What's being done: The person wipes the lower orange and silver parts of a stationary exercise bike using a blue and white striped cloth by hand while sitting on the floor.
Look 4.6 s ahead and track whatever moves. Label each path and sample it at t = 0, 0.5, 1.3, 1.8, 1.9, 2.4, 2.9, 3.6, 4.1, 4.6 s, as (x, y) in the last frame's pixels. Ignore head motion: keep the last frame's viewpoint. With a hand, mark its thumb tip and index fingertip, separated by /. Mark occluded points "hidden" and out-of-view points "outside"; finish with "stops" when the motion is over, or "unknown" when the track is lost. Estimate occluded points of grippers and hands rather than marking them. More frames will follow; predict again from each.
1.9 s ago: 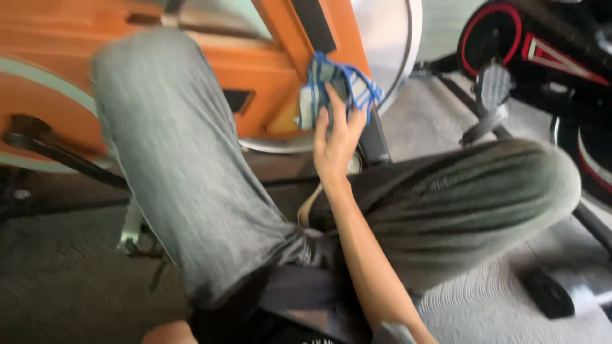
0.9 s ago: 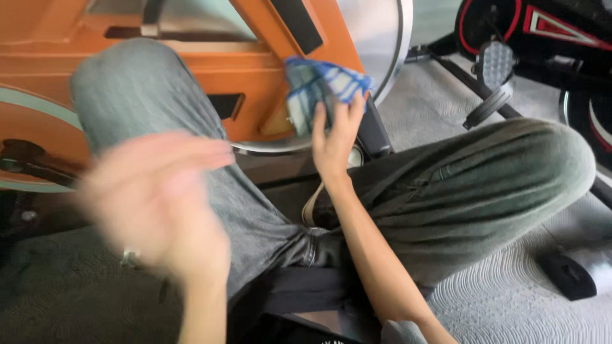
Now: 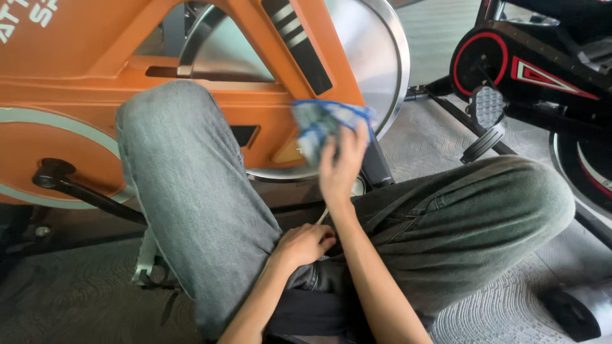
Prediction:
blue and white striped cloth: (331, 127) (343, 123) (285, 140) (292, 136) (286, 136) (339, 128) (305, 124) (322, 128) (318, 147) (274, 186)
left hand: (335, 239)/(331, 238) (336, 237)/(332, 239) (326, 239)/(324, 243) (327, 237)/(323, 242) (327, 238)/(323, 241) (314, 163)/(308, 153) (282, 101)/(278, 118) (261, 119)/(279, 137) (281, 147)/(285, 141) (281, 148)/(290, 139)
right hand: (333, 141)/(338, 124) (331, 138)/(349, 114) (262, 172)/(271, 149) (277, 163)/(279, 139) (271, 166)/(278, 139) (324, 146)/(330, 131) (326, 104)/(345, 114) (365, 105)/(370, 122) (369, 124)/(370, 141) (287, 165)/(289, 132)

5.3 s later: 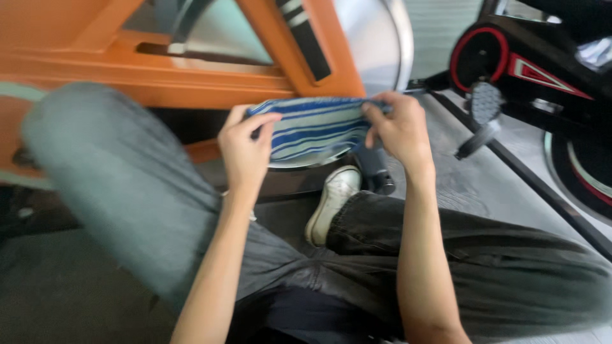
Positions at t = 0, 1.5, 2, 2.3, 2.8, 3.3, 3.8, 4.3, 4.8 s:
blue and white striped cloth: (316, 127) (307, 120) (309, 121) (313, 117) (302, 119) (305, 120) (315, 126) stops
left hand: (269, 122)/(279, 117) (288, 139)/(290, 103) (287, 133)/(288, 108) (308, 155)/(324, 113) (288, 136)/(286, 122) (289, 139)/(285, 115) (298, 137)/(303, 106) (303, 143)/(311, 108) (297, 146)/(310, 108)
right hand: (364, 108)/(362, 107) (300, 130)/(303, 109) (319, 122)/(322, 105) (338, 116)/(334, 114) (297, 130)/(294, 112) (305, 127)/(298, 109) (329, 119)/(330, 109) (342, 116)/(343, 109) (337, 118)/(334, 109)

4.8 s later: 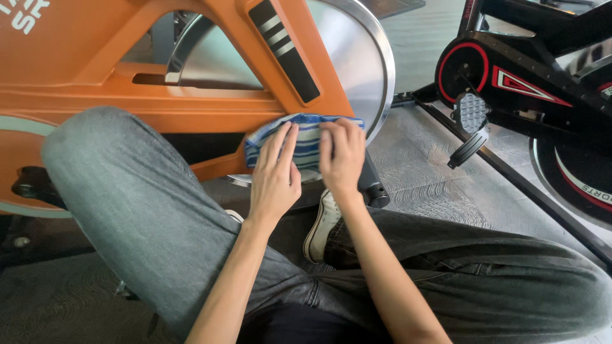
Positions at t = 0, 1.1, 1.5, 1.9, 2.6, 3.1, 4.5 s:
blue and white striped cloth: (305, 142) (301, 145) (292, 144) (296, 143) (296, 143) (298, 148) (299, 140)
left hand: (288, 161)/(298, 125) (291, 168)/(299, 127) (275, 163)/(276, 138) (279, 163)/(287, 130) (275, 163)/(277, 135) (278, 160)/(289, 122) (291, 167)/(295, 128)
right hand: (324, 133)/(322, 124) (311, 135)/(311, 126) (289, 147)/(291, 125) (309, 141)/(312, 126) (299, 144)/(302, 126) (319, 134)/(323, 126) (301, 141)/(302, 127)

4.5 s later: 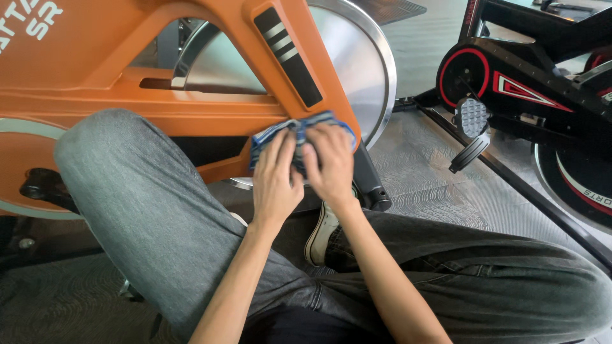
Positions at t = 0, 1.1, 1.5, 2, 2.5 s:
left hand: (293, 169)/(298, 132) (283, 167)/(287, 129) (286, 173)/(292, 136) (269, 169)/(274, 148) (275, 162)/(280, 134)
right hand: (304, 144)/(304, 130) (330, 135)/(328, 131) (303, 146)/(301, 133) (282, 157)/(282, 135) (310, 142)/(312, 129)

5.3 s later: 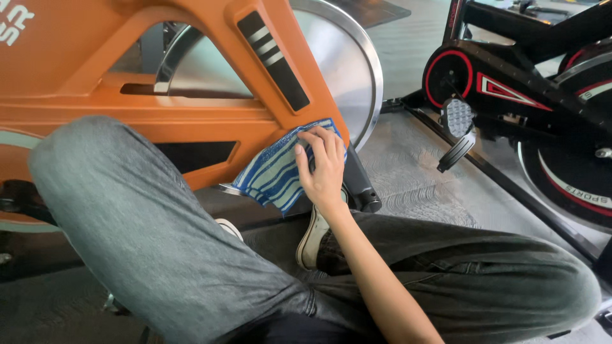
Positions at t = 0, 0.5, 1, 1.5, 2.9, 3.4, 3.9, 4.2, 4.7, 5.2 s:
blue and white striped cloth: (285, 166) (285, 163) (295, 156) (291, 147) (289, 154) (298, 153) (296, 153) (286, 156) stops
right hand: (297, 144)/(298, 134) (301, 141)/(299, 133) (315, 135)/(311, 131) (313, 139)/(312, 133) (294, 150)/(295, 135) (310, 143)/(311, 134) (311, 141)/(311, 134) (274, 159)/(276, 138) (281, 157)/(285, 135) (290, 153)/(292, 135)

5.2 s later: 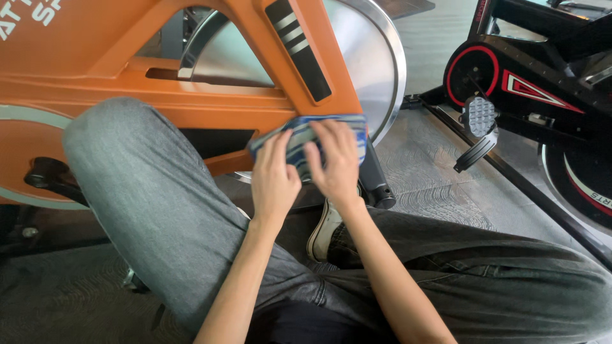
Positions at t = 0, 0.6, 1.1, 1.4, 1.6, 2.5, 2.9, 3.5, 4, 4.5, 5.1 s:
left hand: (285, 167)/(292, 131) (282, 166)/(291, 132) (286, 166)/(300, 127) (275, 166)/(285, 143) (288, 168)/(302, 125) (275, 168)/(281, 142) (282, 167)/(295, 129) (280, 166)/(289, 130) (292, 168)/(308, 128) stops
right hand: (308, 143)/(311, 125) (306, 143)/(312, 124) (322, 135)/(323, 125) (295, 146)/(295, 126) (325, 133)/(323, 123) (288, 150)/(296, 125) (312, 142)/(319, 125) (303, 145)/(313, 125) (327, 132)/(331, 126) (331, 130)/(334, 124) (325, 134)/(326, 124)

